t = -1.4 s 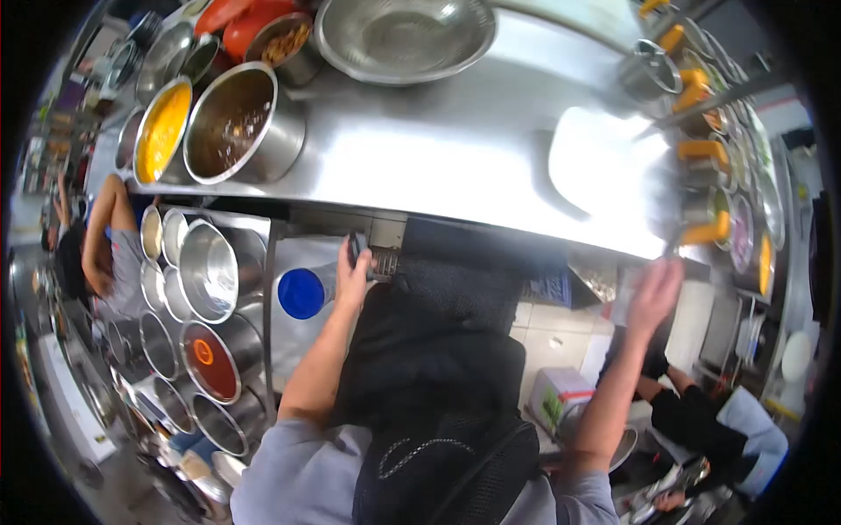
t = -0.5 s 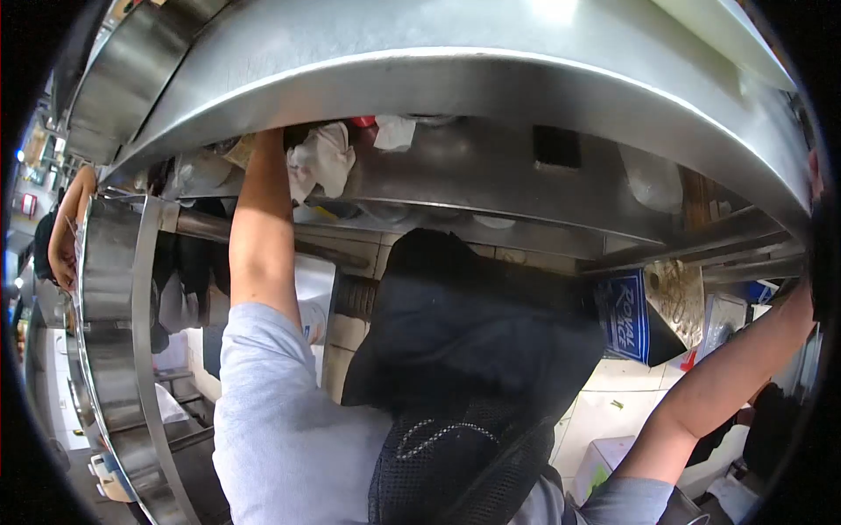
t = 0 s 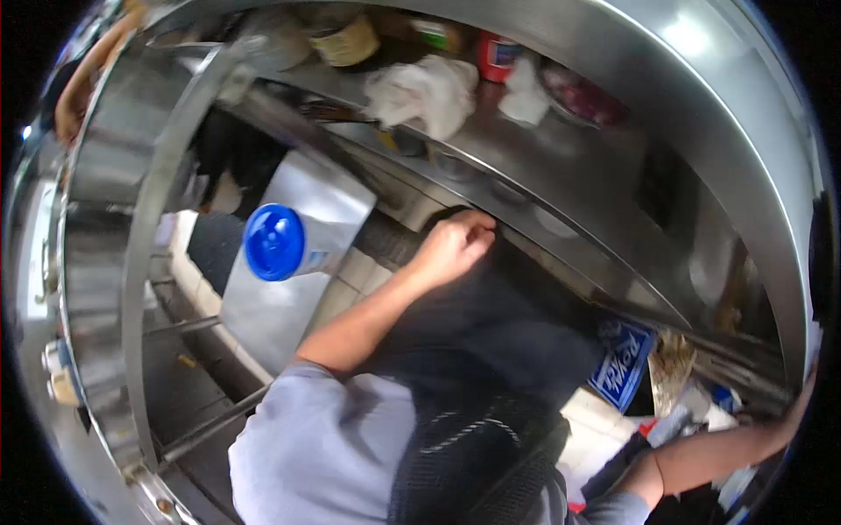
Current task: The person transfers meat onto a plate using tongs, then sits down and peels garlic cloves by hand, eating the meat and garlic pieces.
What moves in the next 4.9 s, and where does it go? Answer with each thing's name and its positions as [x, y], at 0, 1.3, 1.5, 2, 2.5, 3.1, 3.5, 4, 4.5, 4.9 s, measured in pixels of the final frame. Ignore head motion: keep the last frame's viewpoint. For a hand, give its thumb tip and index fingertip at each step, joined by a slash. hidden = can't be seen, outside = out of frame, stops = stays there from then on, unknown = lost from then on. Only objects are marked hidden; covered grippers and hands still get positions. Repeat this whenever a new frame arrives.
plastic jar with blue lid: [281, 243] [281, 243] [302, 226] [445, 294] hidden hidden hidden hidden hidden hidden
metal tongs: hidden hidden hidden hidden hidden hidden hidden [619, 482] [631, 484] [644, 488]
left hand: [490, 238]/[490, 225] [271, 242]/[280, 240] [281, 239]/[282, 245] [415, 264]/[415, 230] [461, 326]/[482, 317] [476, 325]/[484, 320] [626, 371]/[639, 367] unknown

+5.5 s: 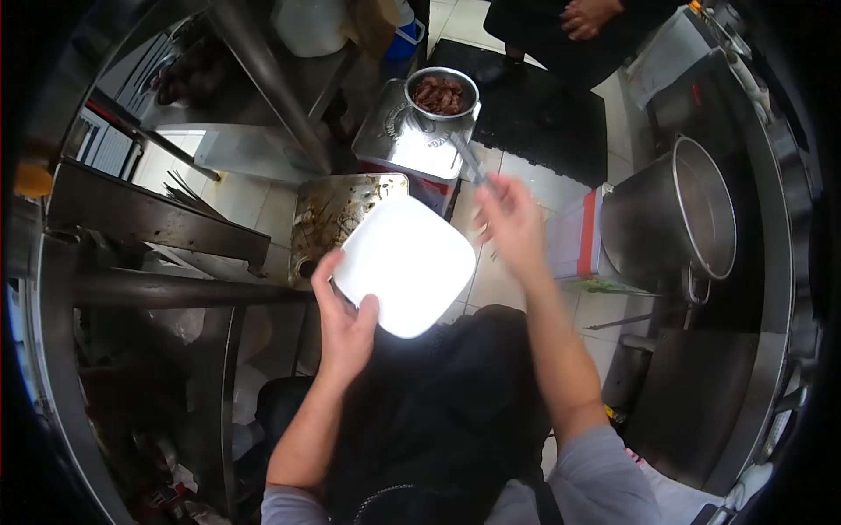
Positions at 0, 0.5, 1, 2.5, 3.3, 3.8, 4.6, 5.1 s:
metal tongs: [469, 159] [456, 102] [462, 94] [412, 120] [436, 81] [427, 101] [451, 87] [418, 126]
white square plate: [403, 266] [378, 170] [395, 150] [388, 133] [386, 142] [390, 136] [382, 140] [392, 142]
oblong piece of meat: hidden hidden hidden [397, 118] [401, 143] [410, 144] [402, 148] [411, 152]
thin strip of meat: hidden hidden hidden hidden hidden [389, 122] [380, 137] [388, 138]
left hand: [372, 298]/[341, 254] [360, 195]/[341, 169] [381, 170]/[358, 149] [377, 155]/[353, 137] [371, 163]/[351, 140] [376, 159]/[356, 138] [371, 165]/[348, 142] [375, 166]/[354, 141]
right hand: [479, 191]/[481, 179] [466, 108]/[471, 108] [475, 105]/[477, 103] [442, 131]/[435, 121] [451, 80]/[440, 76] [444, 107]/[441, 98] [468, 90]/[470, 88] [444, 124]/[445, 119]

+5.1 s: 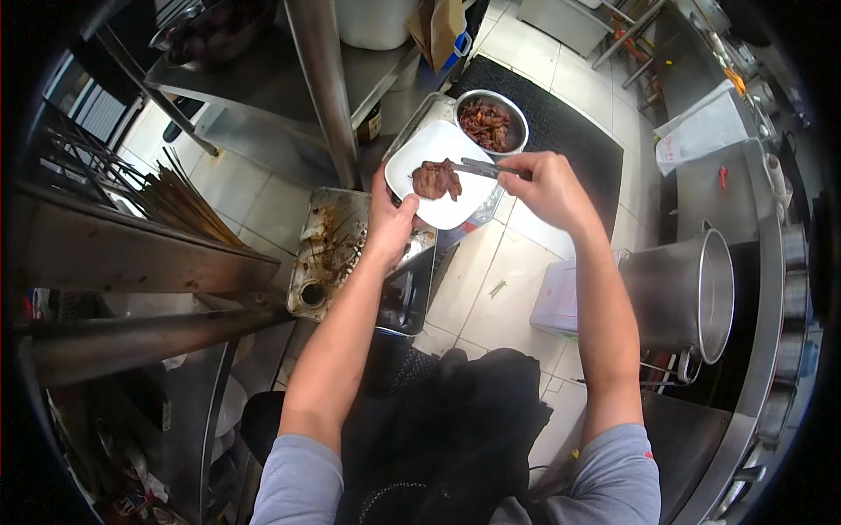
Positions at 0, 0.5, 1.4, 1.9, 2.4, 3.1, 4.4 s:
metal tongs: [481, 168] [519, 220] outside hidden hidden hidden hidden
white square plate: [442, 175] [416, 254] outside [174, 518] stops
round slice of meat: [427, 182] [402, 257] [205, 501] [179, 487] stops
oblong piece of meat: [452, 185] [439, 256] [207, 491] [183, 480] stops
thin strip of meat: [435, 167] [413, 226] hidden hidden hidden hidden [166, 464]
left hand: [414, 196]/[394, 159] [387, 279]/[360, 233] [212, 519]/[190, 509] [180, 508]/[164, 496] [196, 514]/[181, 509] [303, 475]/[299, 469] outside
right hand: [513, 176]/[510, 168] [538, 256]/[534, 230] outside unknown

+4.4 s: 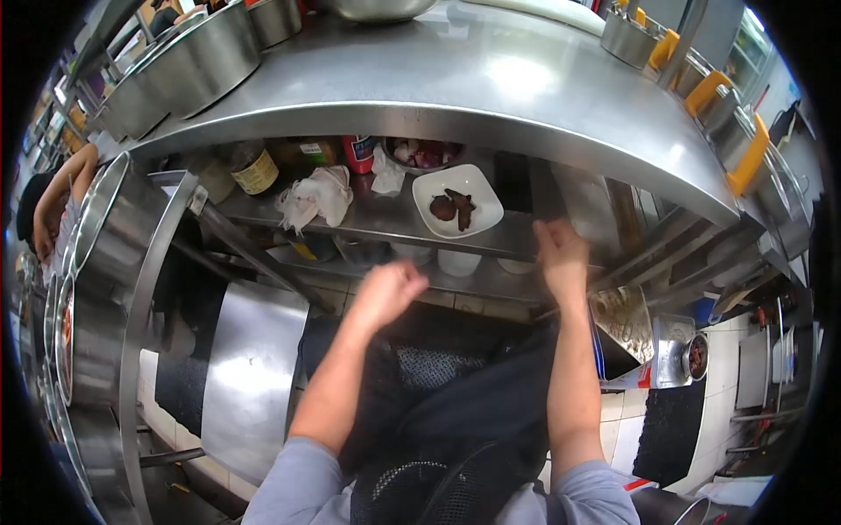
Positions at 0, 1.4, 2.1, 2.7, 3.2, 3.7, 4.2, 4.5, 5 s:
small piece of meat: hidden hidden hidden [486, 187] [473, 210] stops
left hand: [424, 284]/[415, 281] [447, 205]/[441, 189] [455, 199]/[432, 171] [443, 207]/[433, 178] [433, 199]/[417, 171] [360, 186]/[345, 169] [363, 189]/[358, 182] [389, 171]/[373, 149] [385, 186]/[376, 179]
right hand: [537, 227]/[536, 232] [472, 199]/[477, 200] [463, 196]/[463, 197] [492, 187]/[495, 183] [564, 386]/[543, 358] [509, 249]/[511, 247] [493, 280]/[499, 284] [483, 289]/[488, 284] [492, 289]/[493, 285]

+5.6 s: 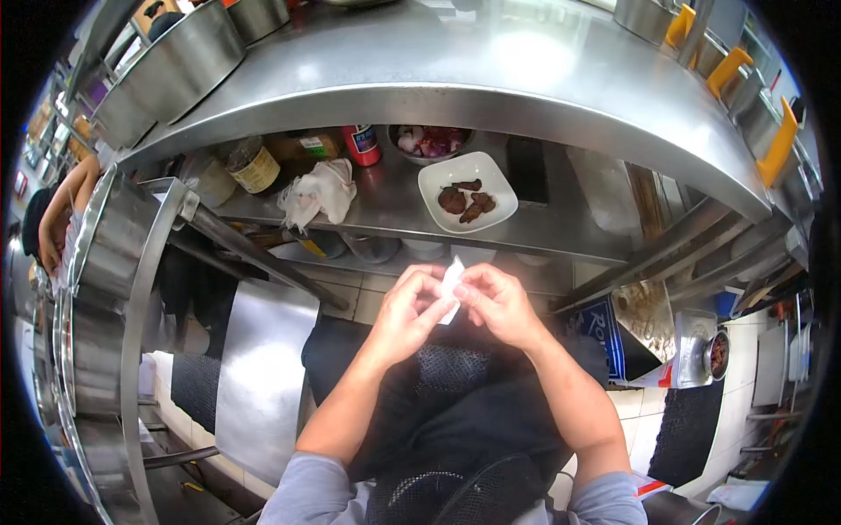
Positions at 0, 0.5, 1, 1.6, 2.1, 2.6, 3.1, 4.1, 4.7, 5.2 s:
small white paper tissue: [451, 289] [422, 278] [416, 285] [414, 283] [416, 295] [415, 296] [412, 296] [413, 273] [413, 275] [418, 267]
left hand: [451, 300]/[449, 294] [422, 272]/[416, 267] [418, 279]/[417, 271] [416, 277]/[413, 271] [418, 288]/[415, 280] [416, 288]/[412, 281] [413, 288]/[409, 281] [408, 269]/[412, 262] [418, 276]/[421, 258] [417, 270]/[420, 251]
right hand: [457, 292]/[456, 286] [465, 257]/[463, 246] [480, 183]/[478, 177] [477, 192]/[478, 182] [448, 422]/[457, 419] [468, 444]/[468, 443] [482, 357]/[483, 355] [416, 287]/[424, 273] [429, 279]/[429, 278] [422, 270]/[420, 271]

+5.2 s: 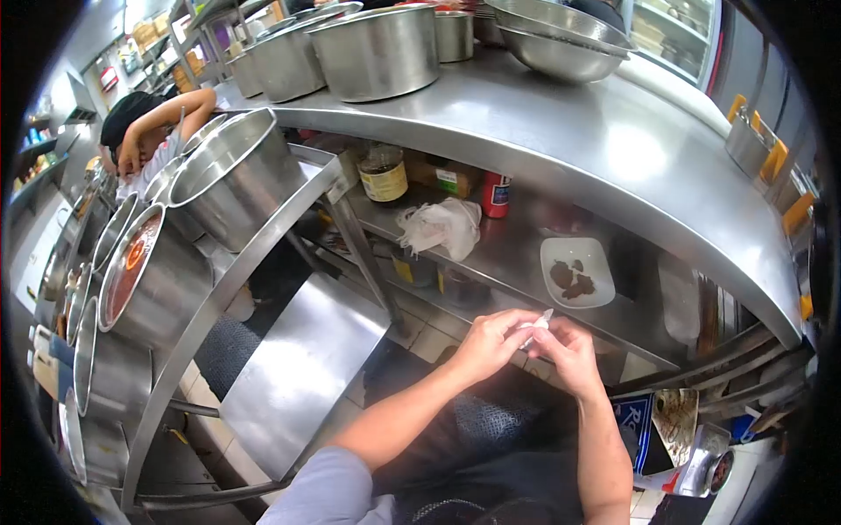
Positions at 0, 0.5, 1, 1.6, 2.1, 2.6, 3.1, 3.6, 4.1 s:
small white paper tissue: [536, 327] [534, 322] [540, 322] [520, 313] [536, 327] [532, 323] [532, 325] [523, 322] [533, 330]
left hand: [533, 330]/[539, 313] [530, 332]/[533, 316] [533, 326]/[535, 320] [518, 317]/[517, 310] [534, 334]/[535, 325] [526, 324]/[530, 324] [530, 328]/[528, 327] [521, 323]/[520, 317] [533, 333]/[528, 328]
right hand: [539, 331]/[533, 330] [542, 326]/[538, 319] [549, 319]/[547, 319] [538, 336]/[539, 314] [544, 334]/[549, 334] [541, 336]/[535, 338] [542, 326]/[538, 328] [537, 331]/[535, 327] [546, 334]/[543, 336]

